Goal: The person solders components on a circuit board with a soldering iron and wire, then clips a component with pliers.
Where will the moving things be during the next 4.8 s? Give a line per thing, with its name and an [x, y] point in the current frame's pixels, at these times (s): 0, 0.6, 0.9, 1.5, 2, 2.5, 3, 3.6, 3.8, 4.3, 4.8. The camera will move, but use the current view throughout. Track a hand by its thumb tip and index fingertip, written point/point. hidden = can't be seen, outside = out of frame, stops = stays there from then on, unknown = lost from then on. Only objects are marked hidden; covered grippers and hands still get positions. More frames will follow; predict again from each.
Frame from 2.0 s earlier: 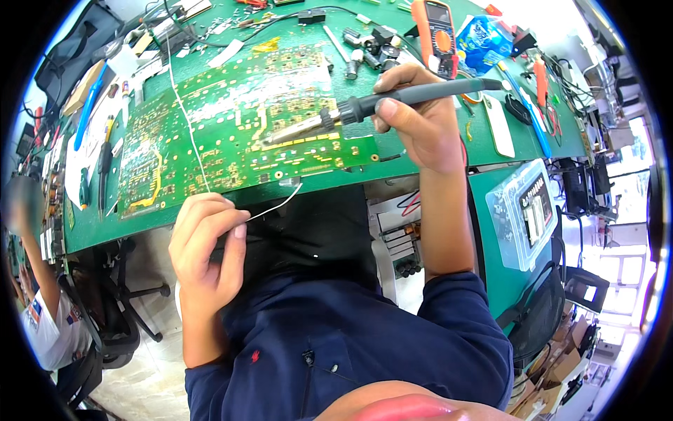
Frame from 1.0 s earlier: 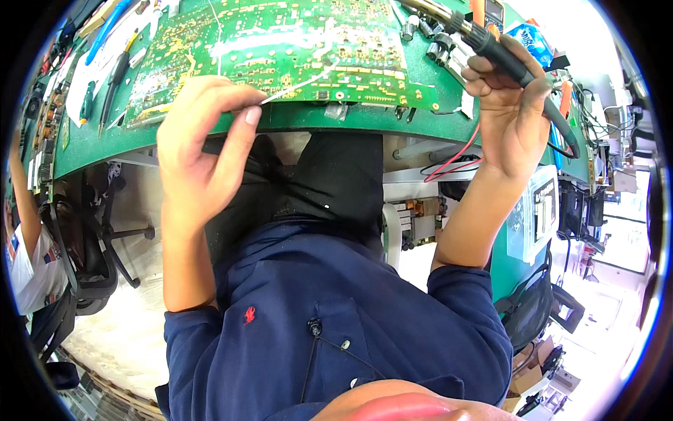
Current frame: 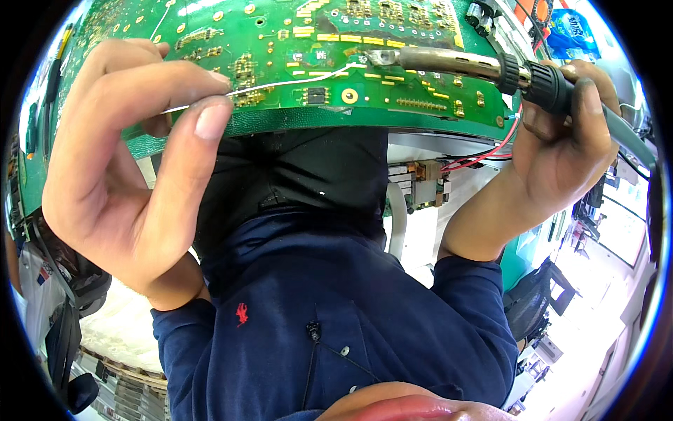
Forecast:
soldering iron with dark handle: [531, 81] [533, 79] [531, 80] [527, 81] [529, 72] [528, 67] [528, 58] [530, 65] [531, 62] [530, 51] [523, 38]
silver solder wire: [233, 94] [253, 83] [263, 79] [265, 79] [268, 77] [273, 75] [272, 71] [275, 69] [278, 69] [275, 68] [272, 68]
left hand: [198, 112]/[200, 80] [207, 103]/[214, 73] [222, 99]/[227, 66] [236, 96]/[232, 68] [236, 92]/[235, 67] [253, 90]/[245, 72] [254, 87]/[247, 70] [254, 83]/[249, 69] [259, 81]/[256, 67] [252, 81]/[247, 66] [248, 81]/[245, 69]
right hand: [598, 98]/[567, 56] [598, 100]/[569, 54] [596, 111]/[562, 64] [593, 112]/[559, 59] [598, 97]/[556, 47] [596, 92]/[555, 43] [598, 76]/[554, 27] [605, 101]/[565, 40] [602, 89]/[562, 36] [613, 80]/[566, 24] [602, 50]/[555, 26]

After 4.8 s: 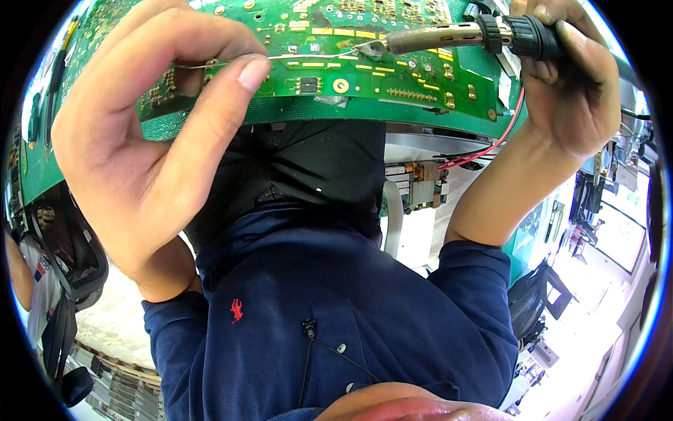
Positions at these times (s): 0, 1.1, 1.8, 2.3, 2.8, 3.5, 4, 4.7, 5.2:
soldering iron with dark handle: [515, 34] [521, 43] [509, 27] [515, 34] [515, 35] [517, 34] [529, 48] [525, 47] [522, 41]
silver solder wire: [271, 58] [272, 58] [273, 59] [280, 57] [285, 57] [267, 54] [291, 58] [302, 59] [304, 57]
left hand: [248, 70]/[245, 58] [242, 72]/[243, 57] [245, 71]/[241, 59] [250, 73]/[248, 56] [263, 69]/[264, 53] [241, 71]/[239, 51] [259, 71]/[261, 48] [271, 73]/[278, 47] [275, 70]/[281, 50]
right hand: [594, 44]/[547, 21] [600, 57]/[557, 30] [581, 24]/[536, 2] [581, 35]/[543, 17] [576, 30]/[540, 15] [598, 36]/[555, 12] [599, 69]/[554, 25] [588, 49]/[553, 39] [587, 41]/[550, 29]

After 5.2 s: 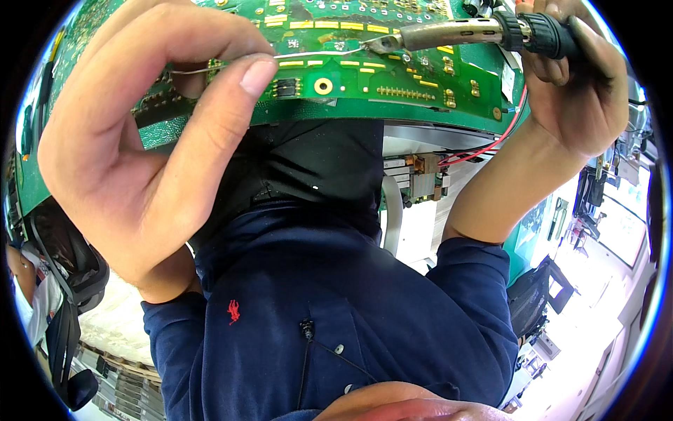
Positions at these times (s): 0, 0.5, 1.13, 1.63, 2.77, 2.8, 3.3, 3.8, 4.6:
soldering iron with dark handle: [528, 33] [530, 33] [534, 34] [536, 39] [534, 41] [534, 40] [530, 48] [534, 43] [536, 29]
silver solder wire: [278, 57] [278, 53] [279, 46] [282, 45] [281, 45] [281, 45] [290, 49] [279, 40] [262, 55]
left hand: [246, 74]/[251, 51] [248, 71]/[250, 46] [253, 65]/[250, 42] [253, 61]/[252, 42] [257, 62]/[254, 39] [259, 62]/[256, 40] [264, 60]/[260, 45] [255, 57]/[252, 34] [224, 79]/[228, 42]

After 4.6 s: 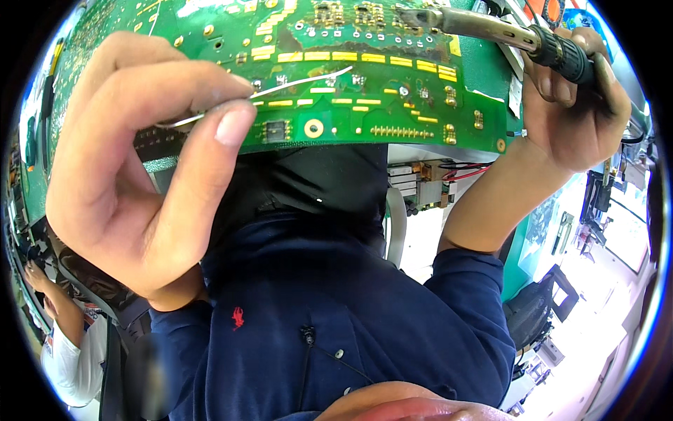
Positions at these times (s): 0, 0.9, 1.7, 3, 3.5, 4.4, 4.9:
soldering iron with dark handle: [547, 47] [575, 50] [585, 49] hidden [574, 44] [575, 65] [597, 62]
silver solder wire: [254, 96] [295, 136] [191, 154] [194, 121] [140, 154] stops
large green circuit board: [237, 42] [237, 42] [237, 42] outside outside outside outside
small silver metal heatsink: hidden hidden hidden [329, 88] [329, 88] [428, 66] [484, 38]
left hand: [218, 122]/[218, 85] [261, 153]/[265, 100] [232, 133]/[172, 84] [229, 85]/[199, 61] [195, 158]/[112, 116] [442, 190]/[451, 102] [487, 144]/[501, 101]
right hand: [613, 83]/[575, 35] [625, 105]/[599, 48] [598, 71]/[579, 32] [490, 54]/[551, 26] [485, 4]/outside [474, 6]/outside outside

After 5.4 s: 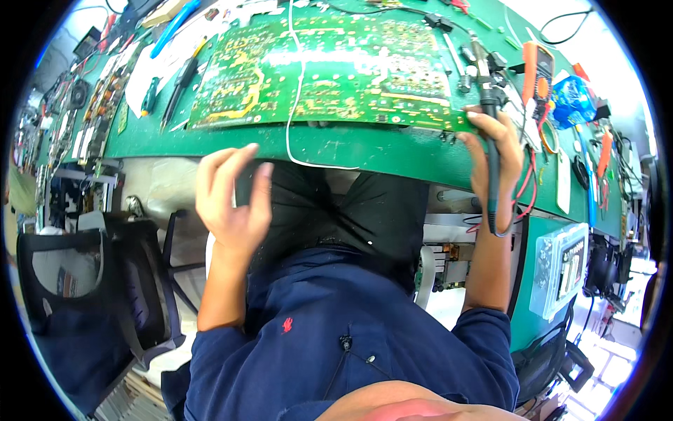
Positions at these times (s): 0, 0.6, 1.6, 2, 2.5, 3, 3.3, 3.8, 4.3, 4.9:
soldering iron with dark handle: [487, 95] [522, 30] outside outside stops
silver solder wire: [289, 153] [289, 153] [289, 153] [289, 153] [283, 135] hidden hidden hidden hidden hidden
large green circuit board: [321, 72] [323, 66] [310, 67] [310, 67] [310, 67] [345, 65] [368, 64] [337, 58] [351, 37] [334, 30]
left hand: [260, 167]/[252, 148] [265, 131]/[246, 109] [272, 152]/[247, 135] [276, 143]/[249, 129] [276, 129]/[293, 109] outside [362, 79]/[365, 38] [326, 100]/[345, 77] [293, 9]/outside outside
right hand: [460, 133]/[472, 114] [537, 35]/[522, 27] outside outside/[419, 4] [475, 69]/[463, 56] [485, 137]/[487, 119] [455, 151]/[481, 119] [441, 119]/[455, 96] [480, 36]/[469, 64] [541, 37]/[517, 35]

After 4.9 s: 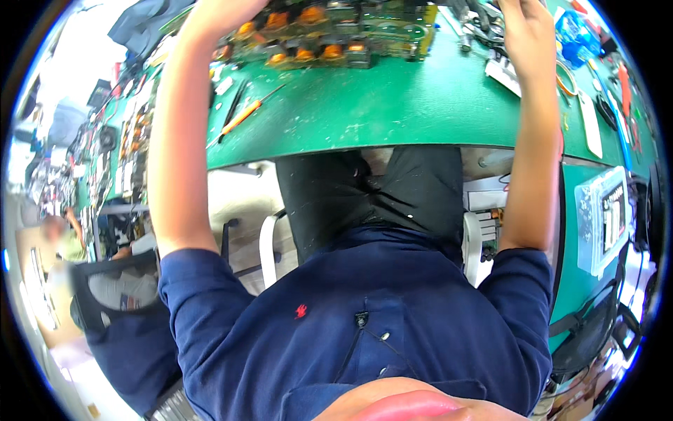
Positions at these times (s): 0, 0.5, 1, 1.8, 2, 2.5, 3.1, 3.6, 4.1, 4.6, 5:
large green circuit board: [321, 29] [337, 22] [348, 25] [368, 29] [362, 22] [344, 13] [308, 20] [334, 18] [366, 21] [368, 27] [366, 33]
large black cylindrical capacitor: hidden [495, 31] [495, 31] [496, 28] [507, 14] [568, 52] [388, 12] [404, 86] [518, 14] hidden hidden
right hand: outside [538, 88]/[543, 80] [504, 57]/[509, 40] [495, 33]/[507, 30] [497, 19]/[509, 15] [611, 82]/[552, 28] [382, 33]/[417, 5] [392, 112]/[435, 63] [516, 16]/[521, 6] [491, 25]/[482, 11] [489, 30]/[474, 11]

